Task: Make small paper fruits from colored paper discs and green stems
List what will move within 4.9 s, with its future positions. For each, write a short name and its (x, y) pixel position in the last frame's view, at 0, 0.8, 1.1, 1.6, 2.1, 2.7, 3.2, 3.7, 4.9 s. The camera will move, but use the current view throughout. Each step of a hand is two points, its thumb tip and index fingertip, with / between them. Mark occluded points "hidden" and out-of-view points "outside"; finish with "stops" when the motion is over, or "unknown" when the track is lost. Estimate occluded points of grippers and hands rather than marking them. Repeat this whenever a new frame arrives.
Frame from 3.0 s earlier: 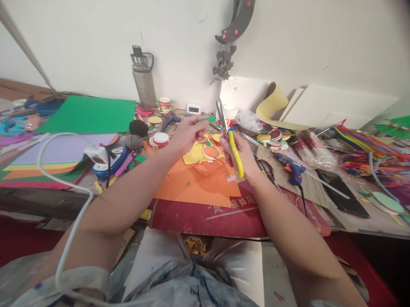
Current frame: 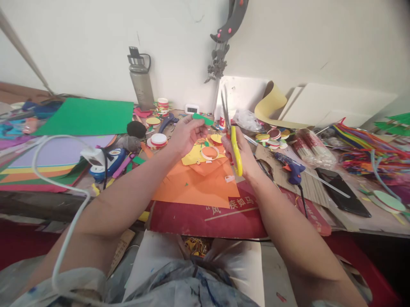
yellow and red handled scissors: (231, 132) (219, 139) (218, 139) (224, 136) (222, 137) (218, 139) (217, 140) stops
left hand: (208, 121)/(203, 123) (204, 118)/(196, 121) (203, 118)/(196, 121) (205, 120)/(195, 121) (204, 121)/(196, 123) (201, 116)/(189, 119) (202, 116)/(194, 120) (200, 116)/(192, 119) (199, 119)/(193, 120)
right hand: (215, 136)/(218, 136) (208, 142)/(217, 151) (206, 143)/(217, 151) (213, 137)/(220, 145) (212, 139)/(219, 147) (207, 143)/(217, 152) (207, 144)/(216, 152) stops

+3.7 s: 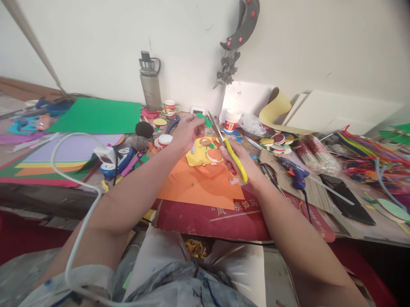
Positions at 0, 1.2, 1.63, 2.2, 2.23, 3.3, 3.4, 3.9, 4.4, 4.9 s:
left hand: (208, 119)/(200, 122) (207, 121)/(201, 122) (207, 121)/(200, 123) (210, 119)/(202, 121) (211, 119)/(203, 121) (212, 125)/(204, 121) (212, 124)/(204, 122) (215, 124)/(205, 124) stops
right hand: (215, 146)/(223, 154) (214, 147)/(221, 156) (211, 147)/(223, 156) (222, 139)/(222, 149) (223, 138)/(222, 148) (219, 140)/(225, 149) (219, 141)/(225, 150) (216, 145)/(223, 154) (214, 146)/(223, 154) (213, 147)/(224, 155)

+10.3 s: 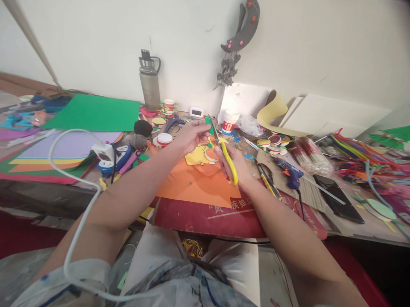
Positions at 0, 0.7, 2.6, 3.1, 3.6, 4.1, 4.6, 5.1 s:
yellow and red handled scissors: (221, 145) (222, 143) (232, 154) (239, 151) (247, 146) stops
small green paper piece: (209, 125) (206, 123) (216, 136) (221, 145) (220, 154) (221, 153) (219, 146) (219, 147)
orange paper disc with green stem: (211, 154) (211, 154) (211, 154) (211, 154) (212, 153) (213, 154) (215, 144) (216, 142)
left hand: (215, 127)/(207, 126) (210, 124)/(203, 121) (220, 139)/(214, 139) (215, 143)/(215, 141) (205, 153)/(203, 155) (203, 148)/(207, 149) (206, 146)/(208, 145) (207, 145)/(210, 142)
right hand: (211, 146)/(219, 157) (214, 144)/(216, 152) (231, 139)/(225, 143) (220, 146)/(224, 149) (223, 159)/(222, 159) (223, 156)/(222, 157) (218, 147)/(224, 151) (217, 147)/(226, 148)

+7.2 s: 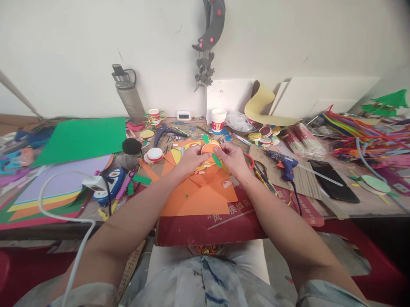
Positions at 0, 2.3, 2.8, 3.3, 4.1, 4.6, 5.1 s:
small green paper piece: (217, 160) (210, 168) stops
orange paper disc with green stem: (210, 152) (199, 140) (201, 142) (202, 145) stops
blue hot glue gun: (286, 164) (287, 162) (276, 158) (256, 150) (230, 156) stops
left hand: (212, 155)/(207, 156) (199, 143)/(196, 144) (203, 144)/(197, 145) (202, 147)/(196, 149) stops
right hand: (211, 146)/(219, 155) (278, 166)/(293, 163) unknown

